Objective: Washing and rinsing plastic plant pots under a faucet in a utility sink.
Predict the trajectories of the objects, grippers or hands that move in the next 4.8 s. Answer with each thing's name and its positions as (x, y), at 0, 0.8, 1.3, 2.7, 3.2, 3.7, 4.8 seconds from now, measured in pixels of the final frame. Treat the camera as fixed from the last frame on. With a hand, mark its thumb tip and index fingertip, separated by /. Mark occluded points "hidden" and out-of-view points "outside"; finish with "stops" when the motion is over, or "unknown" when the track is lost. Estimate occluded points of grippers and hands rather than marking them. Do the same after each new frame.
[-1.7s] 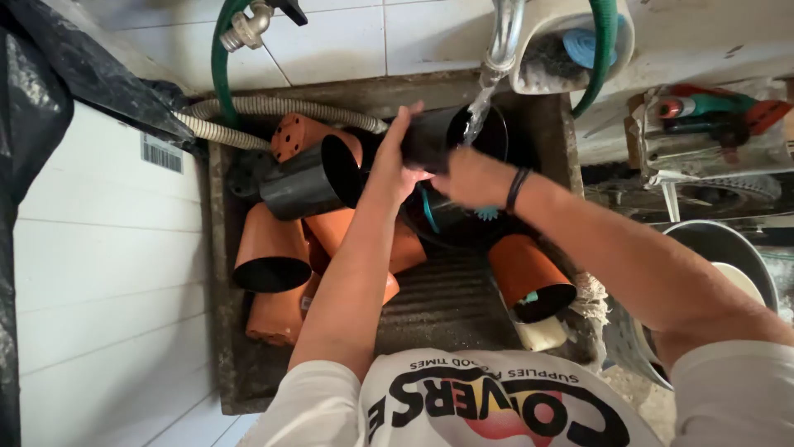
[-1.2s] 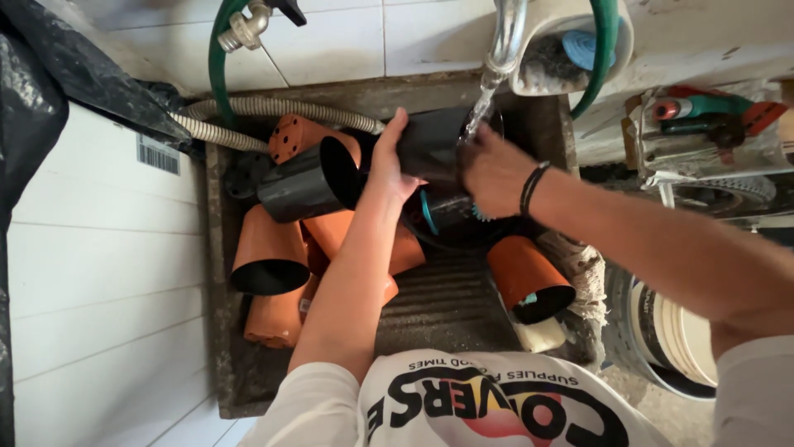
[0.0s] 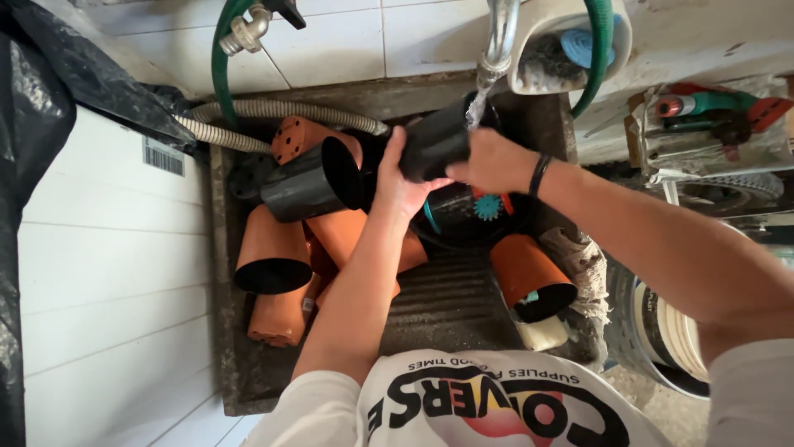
black plastic plant pot: (443, 139) (447, 150) (447, 137) (440, 127) (490, 136) (475, 143) (239, 144)
left hand: (396, 119)/(421, 125) (405, 121)/(426, 127) (404, 121)/(422, 118) (393, 123)/(421, 124) (427, 123)/(474, 119) (474, 127)/(446, 76) (223, 169)/(186, 157)
right hand: (445, 169)/(458, 167) (456, 205)/(447, 194) (411, 196)/(438, 182) (442, 170)/(469, 150) (558, 121)/(561, 93) (477, 132)/(472, 125) (433, 176)/(440, 177)

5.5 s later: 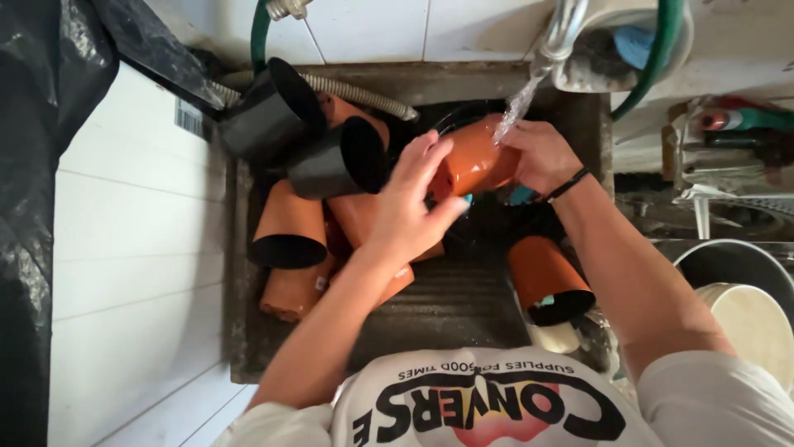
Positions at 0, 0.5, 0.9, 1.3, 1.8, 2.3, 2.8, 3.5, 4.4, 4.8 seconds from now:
orange plastic pot with black interior: (474, 156) (472, 149) (491, 182) (477, 148) (473, 141) (472, 134) (460, 108) (497, 146) (487, 133) (481, 120)
left hand: (463, 196)/(449, 146) (439, 131)/(446, 147) (493, 170)/(469, 159) (489, 148)/(490, 132) (491, 155)/(490, 143) (426, 123)/(469, 113) (453, 116)/(493, 95) (453, 131)/(441, 123) (449, 62)/(459, 96) (440, 93)/(447, 78)
right hand: (496, 131)/(492, 126) (500, 164)/(504, 153) (473, 143)/(477, 134) (478, 113)/(476, 103) (514, 81)/(509, 91) (525, 88)/(520, 76) (512, 80)/(513, 81) (492, 100)/(533, 110) (463, 192)/(469, 163) (459, 129)/(451, 115)

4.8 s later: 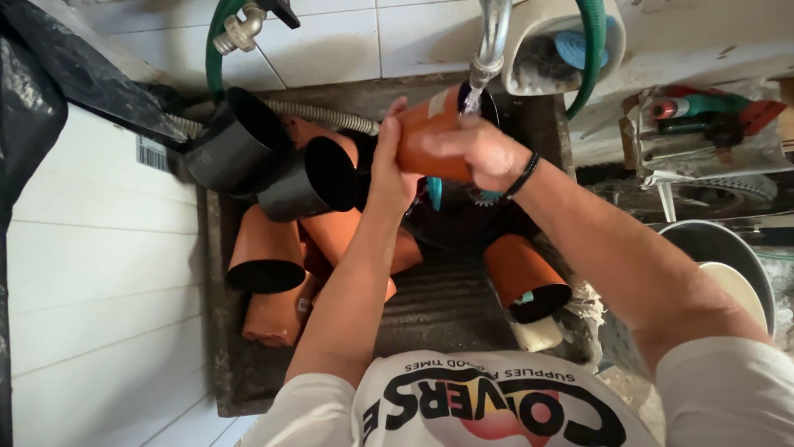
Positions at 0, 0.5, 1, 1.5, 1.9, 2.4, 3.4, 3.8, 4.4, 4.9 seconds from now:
orange plastic pot with black interior: (437, 134) (442, 141) (433, 141) (438, 149) (444, 137) (439, 139) (443, 137) (469, 114) (299, 163) (317, 255)
left hand: (395, 111)/(402, 96) (400, 112)/(417, 114) (384, 121)/(404, 113) (392, 114)/(413, 111) (397, 112)/(412, 105) (394, 128)/(411, 121) (390, 128)/(415, 138) (419, 107)/(417, 73) (287, 192)/(231, 130) (296, 258)/(274, 208)
right hand: (412, 146)/(406, 132) (422, 195)/(426, 185) (442, 161)/(465, 155) (444, 244)/(440, 203) (405, 199)/(410, 175) (446, 181)/(446, 171) (434, 194)/(466, 190) (535, 113)/(529, 91) (437, 221)/(437, 223) (434, 201)/(427, 183)

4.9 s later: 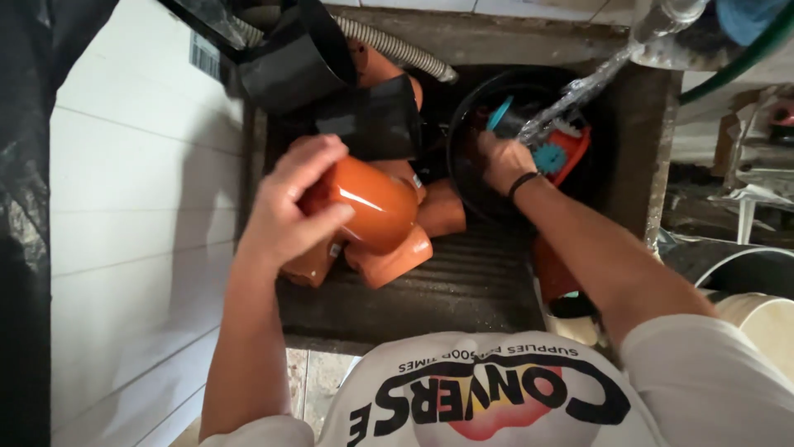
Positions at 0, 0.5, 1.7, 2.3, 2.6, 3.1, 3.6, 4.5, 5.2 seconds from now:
orange plastic pot with black interior: (365, 206) (392, 222) (490, 260) stops
red plastic plant pot: hidden (502, 168) (522, 140) (539, 186) (540, 115) (545, 121) (541, 118) (545, 118) (539, 109)
left hand: (354, 209)/(341, 149) (385, 245)/(391, 192) (511, 158)/(473, 91) (533, 183)/(523, 133) (538, 124)/(539, 114) (510, 130)/(515, 94) (500, 102)/(540, 85) (520, 106)/(523, 98) (518, 89)/(559, 115)
right hand: (490, 170)/(487, 149) (522, 149)/(515, 137) (599, 129)/(604, 107) (525, 128)/(560, 135) (548, 104)/(579, 48) (600, 74)/(552, 80) (580, 79)/(582, 53) (567, 57)/(584, 92) (566, 137)/(572, 106)

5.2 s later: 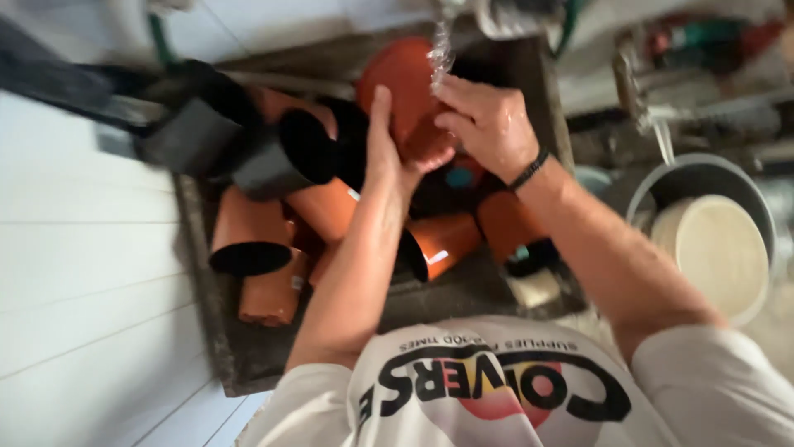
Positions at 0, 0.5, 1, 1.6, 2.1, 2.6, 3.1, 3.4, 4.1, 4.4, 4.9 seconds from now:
red plastic plant pot: (409, 99) (415, 105) (413, 106) (403, 95) (403, 92) (394, 78) (389, 69) (389, 72) (411, 78) (426, 102) (429, 90)
green scrub brush: (519, 255) (519, 255) hidden hidden (521, 262) (412, 131) (428, 82) (427, 78) (553, 269) (520, 250) hidden
left hand: (382, 88)/(432, 99) (372, 105)/(414, 101) (368, 99)/(407, 112) (357, 94)/(400, 102) (359, 87)/(399, 99) (357, 71)/(407, 79) (361, 66)/(407, 73) (363, 83)/(414, 76) (363, 86)/(415, 83) (374, 99)/(417, 90) (367, 96)/(375, 60)
right hand: (442, 116)/(433, 89) (517, 265)/(535, 262) (512, 268)/(524, 252) (518, 276)/(524, 253) (535, 299)/(531, 280) (418, 154)/(421, 115) (422, 107)/(439, 67) (430, 107)/(443, 68) (556, 278)/(549, 267) (540, 271)/(537, 268) (450, 140)/(447, 135)

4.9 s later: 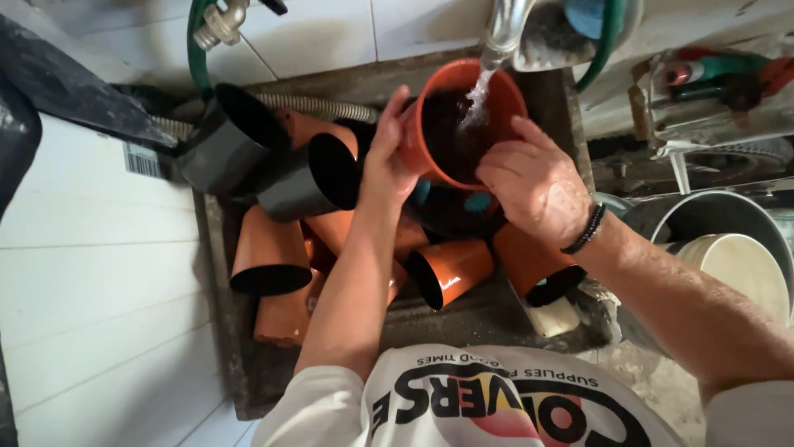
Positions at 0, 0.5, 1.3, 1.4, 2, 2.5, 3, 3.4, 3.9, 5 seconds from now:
red plastic plant pot: (462, 124) (460, 124) (455, 127) (456, 119) (437, 112) (450, 109) (457, 122) (456, 126) (448, 129) (452, 132)
grey steel wool scourer: (546, 40) (546, 40) (546, 40) (546, 40) (546, 40) (546, 40) (546, 40) (546, 40) (534, 42) (438, 153)
left hand: (397, 126)/(406, 90) (396, 104)/(423, 102) (401, 95)/(427, 105) (399, 90)/(429, 90) (368, 88)/(396, 94) (391, 100)/(419, 109) (401, 115)/(433, 103) (397, 117)/(424, 117) (387, 119)/(419, 112) (394, 108)/(409, 88)
right hand: (483, 175)/(479, 170) (434, 187)/(430, 181) (469, 149)/(466, 148) (430, 184)/(447, 181) (428, 190)/(445, 181) (440, 165)/(469, 161) (453, 78)/(441, 84) (564, 74)/(554, 12) (549, 54)/(550, 50) (407, 123)/(415, 110)

